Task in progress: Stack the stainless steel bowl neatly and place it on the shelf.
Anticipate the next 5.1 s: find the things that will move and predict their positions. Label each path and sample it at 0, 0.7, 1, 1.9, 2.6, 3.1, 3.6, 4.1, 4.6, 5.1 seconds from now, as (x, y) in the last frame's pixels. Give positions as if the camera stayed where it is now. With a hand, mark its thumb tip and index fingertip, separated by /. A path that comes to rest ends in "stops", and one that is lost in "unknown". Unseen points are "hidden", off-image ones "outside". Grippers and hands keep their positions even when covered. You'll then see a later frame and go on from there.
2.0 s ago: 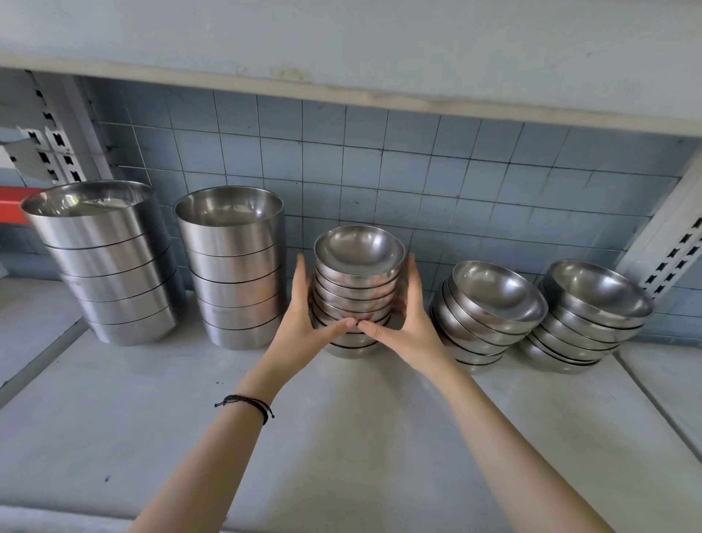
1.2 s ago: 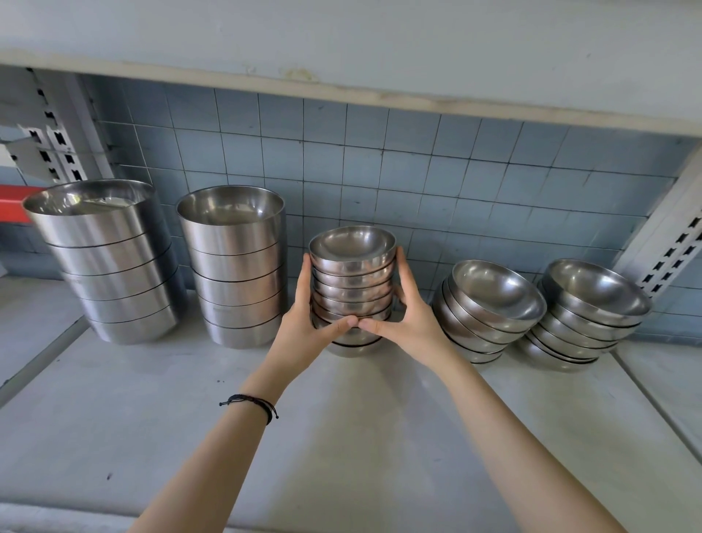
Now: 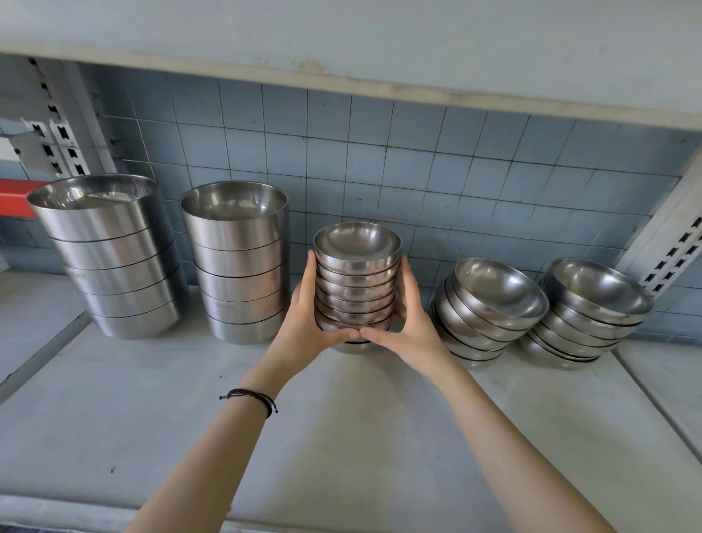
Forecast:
left hand: (366, 333)/(311, 251) (351, 337)/(304, 257) (348, 334)/(305, 264) (346, 293)/(306, 244) (348, 296)/(305, 242) (333, 365)/(306, 338) (429, 426)/(394, 375) (512, 341)/(462, 270) (523, 334)/(442, 270) (511, 322)/(457, 273)
right hand: (358, 333)/(399, 260) (358, 342)/(404, 264) (362, 341)/(400, 262) (364, 306)/(406, 248) (364, 308)/(403, 250) (382, 358)/(395, 311) (518, 428)/(521, 385) (523, 366)/(539, 303) (527, 331)/(542, 281) (520, 317)/(525, 268)

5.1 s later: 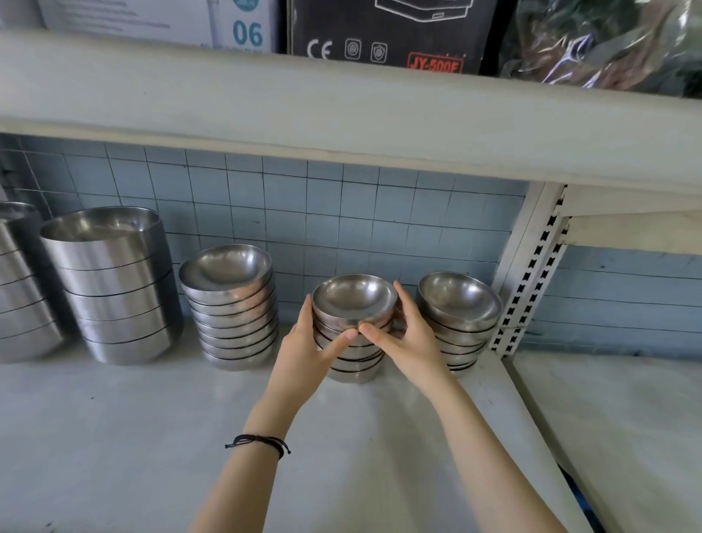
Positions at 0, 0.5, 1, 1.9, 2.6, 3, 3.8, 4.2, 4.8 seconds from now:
left hand: (359, 331)/(324, 287) (348, 327)/(325, 298) (360, 339)/(311, 282) (353, 350)/(319, 276) (346, 338)/(311, 267) (346, 334)/(308, 257) (343, 348)/(309, 274) (346, 337)/(311, 269) (340, 320)/(315, 282)
right hand: (357, 325)/(391, 281) (356, 340)/(392, 283) (359, 343)/(394, 282) (358, 349)/(402, 285) (353, 350)/(391, 277) (353, 343)/(391, 269) (353, 354)/(393, 285) (356, 348)/(384, 291) (350, 341)/(389, 286)

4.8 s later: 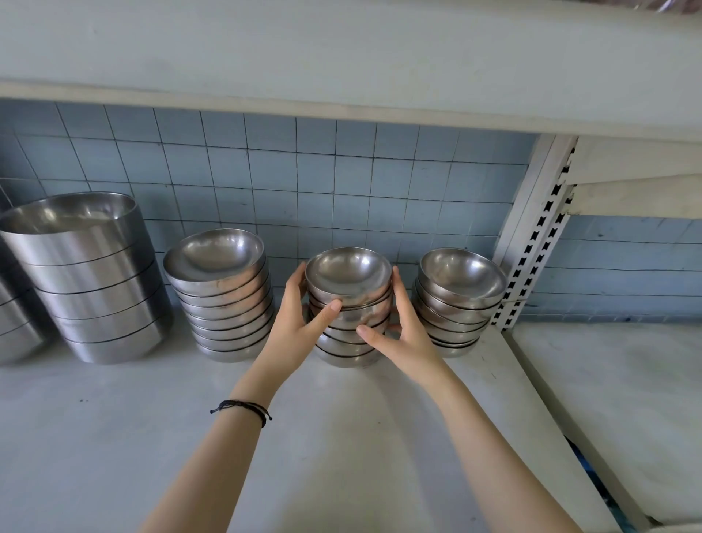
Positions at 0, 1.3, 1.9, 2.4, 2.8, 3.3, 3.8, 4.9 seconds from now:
left hand: (342, 305)/(312, 265) (354, 344)/(307, 268) (352, 340)/(312, 280) (351, 339)/(304, 270) (346, 333)/(289, 278) (351, 339)/(301, 280) (352, 320)/(293, 259) (343, 304)/(318, 271)
right hand: (353, 325)/(391, 266) (351, 345)/(396, 271) unknown

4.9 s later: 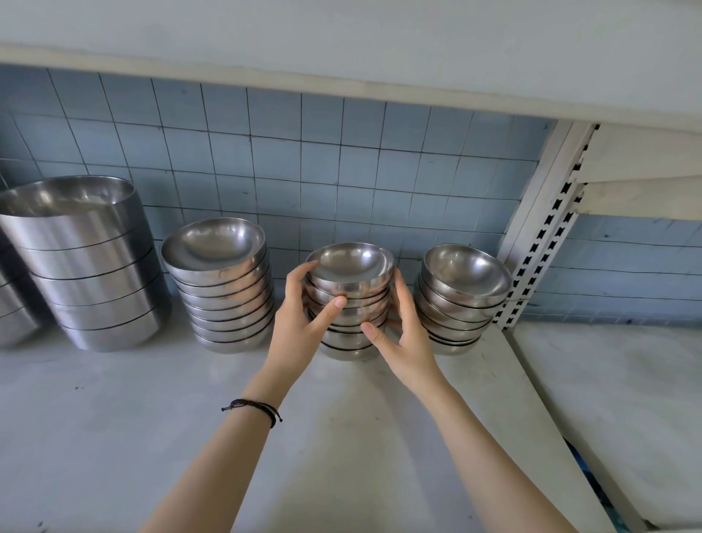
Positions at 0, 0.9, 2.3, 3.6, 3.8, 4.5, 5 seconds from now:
left hand: (344, 298)/(320, 264) (348, 326)/(310, 261) (338, 286)/(311, 250) (347, 311)/(304, 248) (352, 310)/(304, 250) (349, 332)/(299, 263) (350, 339)/(310, 267)
right hand: (360, 322)/(394, 270) (346, 328)/(395, 251) (367, 280)/(391, 243) (349, 314)/(396, 246) (348, 316)/(397, 251) (353, 332)/(400, 263) (353, 339)/(395, 269)

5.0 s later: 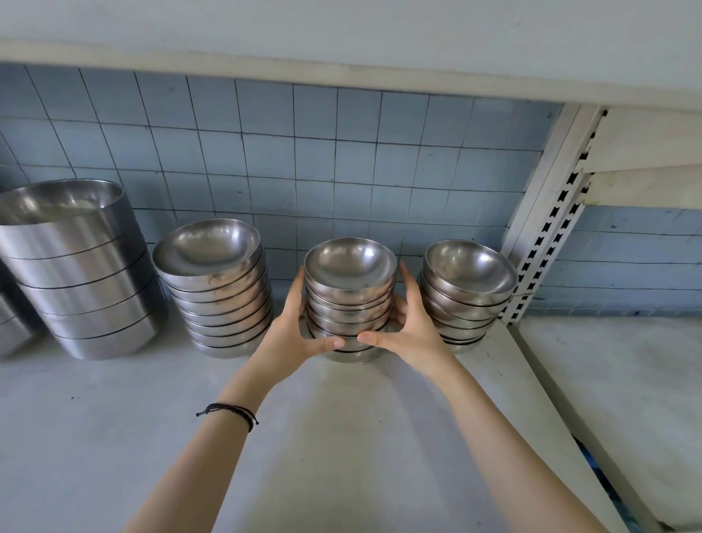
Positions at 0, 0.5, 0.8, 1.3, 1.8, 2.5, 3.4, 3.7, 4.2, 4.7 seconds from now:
left hand: (351, 342)/(308, 268) (349, 339)/(311, 267) (348, 333)/(314, 268) (343, 300)/(304, 251) (348, 297)/(307, 247) (344, 293)/(304, 240) (344, 352)/(302, 278) (346, 353)/(307, 279) (343, 348)/(302, 285) (362, 411)/(343, 356)
right hand: (354, 341)/(396, 267) (358, 342)/(400, 273) (354, 338)/(401, 270) (360, 303)/(406, 248) (359, 301)/(402, 245) (368, 288)/(394, 244) (355, 347)/(397, 273) (355, 351)/(396, 274) (350, 352)/(390, 284) (414, 408)/(420, 368)

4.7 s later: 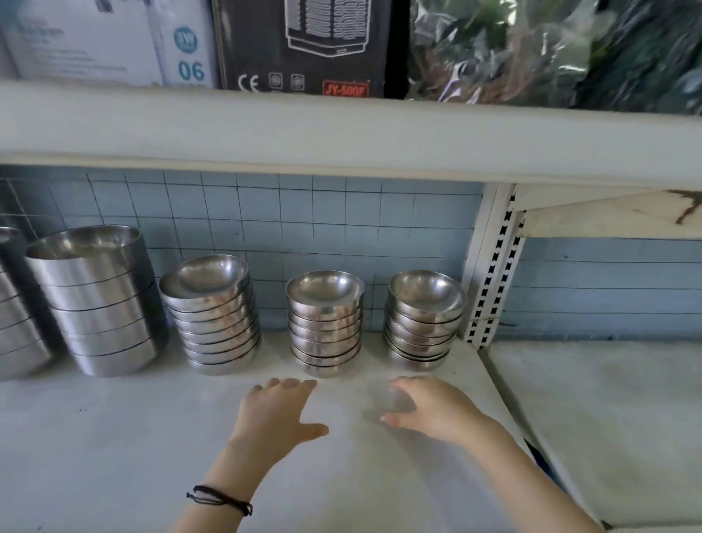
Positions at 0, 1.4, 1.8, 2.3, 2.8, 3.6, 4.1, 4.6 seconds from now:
left hand: (331, 419)/(317, 371) (446, 318)/(398, 278) (442, 306)/(391, 265) (435, 317)/(387, 281) (439, 332)/(391, 287) (438, 335)/(388, 277) (431, 334)/(382, 279) (425, 337)/(384, 281)
right hand: (378, 416)/(389, 384) (436, 323)/(448, 286) (442, 310)/(450, 271) (440, 324)/(447, 282) (435, 339)/(447, 283) (437, 340)/(459, 277) stops

